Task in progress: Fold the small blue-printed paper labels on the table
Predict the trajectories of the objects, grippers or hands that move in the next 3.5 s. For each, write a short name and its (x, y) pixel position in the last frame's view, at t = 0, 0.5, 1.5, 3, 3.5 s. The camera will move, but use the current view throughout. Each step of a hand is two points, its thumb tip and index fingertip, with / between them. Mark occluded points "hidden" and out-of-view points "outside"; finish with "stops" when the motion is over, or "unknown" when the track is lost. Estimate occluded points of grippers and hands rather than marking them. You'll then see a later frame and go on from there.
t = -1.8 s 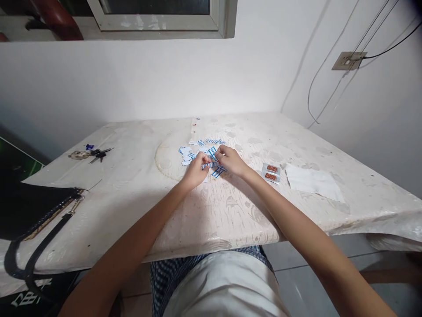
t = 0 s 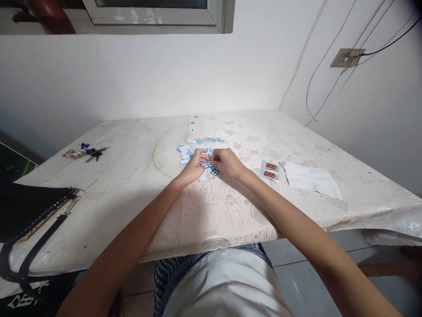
strip of blue-printed paper labels: (205, 164) (206, 162) (195, 150) (179, 155) (176, 155)
small blue-printed paper label: (210, 162) (210, 160) (216, 153) hidden (221, 157)
left hand: (201, 170)/(207, 152) (203, 167)/(208, 152) (197, 157)/(200, 156) (186, 153)/(177, 162) (182, 150)/(177, 158)
right hand: (215, 162)/(212, 164) (212, 164)/(211, 162) (224, 151)/(218, 152) (231, 144)/(228, 145) (228, 157)/(225, 156)

